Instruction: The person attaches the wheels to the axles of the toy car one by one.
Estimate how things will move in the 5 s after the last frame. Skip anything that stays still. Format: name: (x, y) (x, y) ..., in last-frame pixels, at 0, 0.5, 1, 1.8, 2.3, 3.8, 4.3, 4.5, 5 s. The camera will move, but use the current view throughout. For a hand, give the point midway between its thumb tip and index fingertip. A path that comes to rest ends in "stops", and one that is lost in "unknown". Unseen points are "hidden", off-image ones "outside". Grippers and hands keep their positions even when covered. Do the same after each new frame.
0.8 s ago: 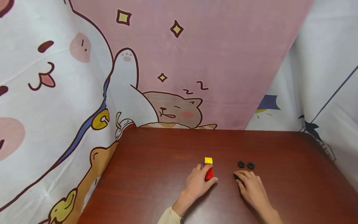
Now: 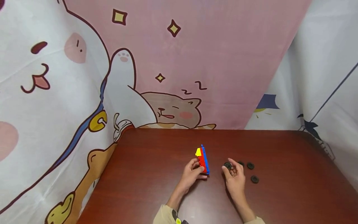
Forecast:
black toy wheel: (228, 166) (216, 169) (213, 169) (212, 170) (211, 171) stops
black toy wheel: (255, 179) (255, 179) (255, 179) (255, 179) (255, 179) (255, 180) (254, 168) (240, 165) (221, 167)
right hand: (229, 164) (217, 166) (217, 170) (215, 170) (214, 172) (258, 175) (257, 168) (243, 166) (226, 168)

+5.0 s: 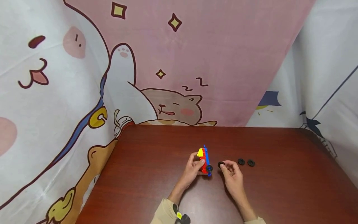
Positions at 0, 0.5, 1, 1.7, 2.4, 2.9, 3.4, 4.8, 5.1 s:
red, yellow and blue toy car: (205, 161) (206, 167) (208, 171) (209, 175) (210, 172) (206, 161) (205, 160) (213, 156) (209, 158)
black toy wheel: (210, 168) (210, 176) (211, 180) (214, 184) (212, 182) (211, 170) (211, 169) hidden hidden
black toy wheel: (222, 164) (215, 164) (212, 163) (213, 165) (214, 164) (212, 153) (211, 152) (208, 148) (203, 150)
left hand: (208, 158) (210, 158) (213, 161) (213, 165) (214, 165) (211, 162) (209, 160) (211, 161) (212, 162)
right hand: (226, 165) (220, 163) (218, 163) (216, 164) (219, 164) (217, 163) (212, 168) (218, 162) (216, 163)

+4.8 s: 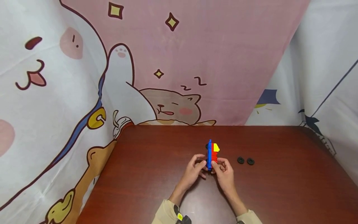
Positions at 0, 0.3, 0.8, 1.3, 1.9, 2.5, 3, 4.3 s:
black toy wheel: (241, 161) (241, 161) (241, 161) (240, 160) (234, 158) (212, 163) (206, 164) (207, 165)
right hand: (218, 161) (215, 163) (239, 157) (244, 159) (236, 157) (214, 163) (208, 164) (213, 163)

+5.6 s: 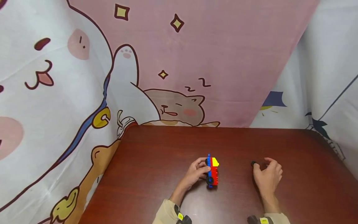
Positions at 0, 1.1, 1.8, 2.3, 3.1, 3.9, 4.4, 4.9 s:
black toy wheel: (254, 164) (227, 162) (210, 163) (208, 162) (210, 162) (210, 164) (210, 165) hidden

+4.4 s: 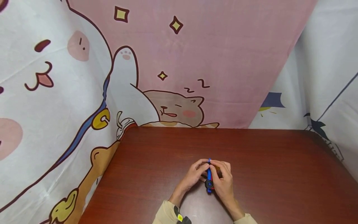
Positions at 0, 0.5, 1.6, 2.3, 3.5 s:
red, yellow and blue toy car: (210, 176) (212, 179) (212, 171) (212, 166) (211, 165)
black toy wheel: (210, 166) hidden (204, 160) (206, 156) hidden
left hand: (214, 165) (215, 167) (209, 160) (213, 166) (214, 163)

